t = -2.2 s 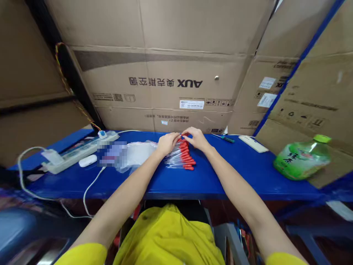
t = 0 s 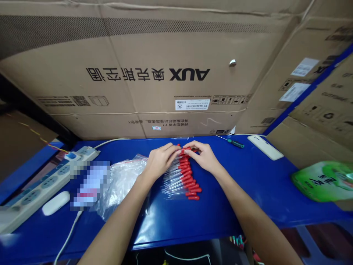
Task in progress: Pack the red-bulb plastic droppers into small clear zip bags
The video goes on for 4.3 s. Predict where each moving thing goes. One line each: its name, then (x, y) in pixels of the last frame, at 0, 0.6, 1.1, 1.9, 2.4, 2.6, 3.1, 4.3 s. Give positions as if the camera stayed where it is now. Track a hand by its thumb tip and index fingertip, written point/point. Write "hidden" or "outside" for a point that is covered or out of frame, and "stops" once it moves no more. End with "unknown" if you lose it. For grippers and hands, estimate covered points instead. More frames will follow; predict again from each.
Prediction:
red-bulb clear dropper: (181, 149) (182, 151) (182, 152) (182, 159) (183, 161) (183, 159) (185, 156) (185, 156)
left hand: (179, 152)/(181, 150) (180, 153)/(182, 156) (178, 156)/(180, 157) (178, 160)/(177, 163) (181, 162)/(180, 165) (181, 160)/(181, 161) (175, 157)/(175, 157) (170, 152)/(171, 152)
right hand: (184, 151)/(183, 149) (185, 154)/(183, 151) (185, 154)/(184, 150) (186, 163)/(186, 158) (186, 164)/(186, 158) (187, 162)/(186, 156) (194, 141)/(189, 139) (201, 146)/(199, 145)

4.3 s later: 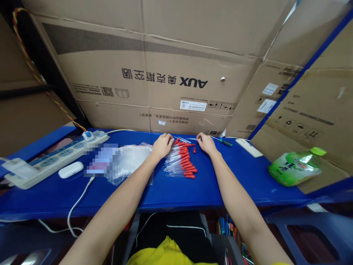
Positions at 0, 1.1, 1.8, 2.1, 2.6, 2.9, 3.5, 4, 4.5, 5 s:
left hand: (173, 139)/(173, 141) (173, 137)/(175, 137) (177, 138)/(176, 140) (177, 137)/(177, 140) (178, 138)/(177, 141) (179, 139)/(178, 143) (180, 140)/(179, 144) (179, 138)/(179, 140) (179, 138)/(180, 141) (179, 140)/(181, 143)
right hand: (198, 140)/(196, 139) (189, 146)/(192, 146) (186, 135)/(189, 133) (182, 138)/(185, 136) (182, 138)/(183, 134) (183, 138)/(183, 136) (183, 139)/(183, 137) (182, 139)/(182, 137) (181, 140)/(183, 138) (181, 142)/(182, 140)

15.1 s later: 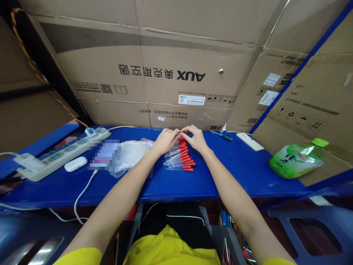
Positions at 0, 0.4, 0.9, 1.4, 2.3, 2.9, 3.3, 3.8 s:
red-bulb clear dropper: (180, 132) (173, 132) (176, 133) (180, 132) stops
left hand: (180, 136)/(180, 135) (171, 132)/(173, 132) (175, 132)/(176, 135) (178, 133)/(178, 138) (179, 136)/(178, 139) (179, 135)/(177, 138) (178, 133)/(180, 136) (179, 134)/(180, 137)
right hand: (181, 133)/(180, 133) (192, 138)/(191, 140) (193, 136)/(192, 131) (183, 135)/(181, 134) (182, 136)/(181, 137) (182, 136)/(181, 136) (181, 133)/(181, 131) (179, 134)/(180, 133)

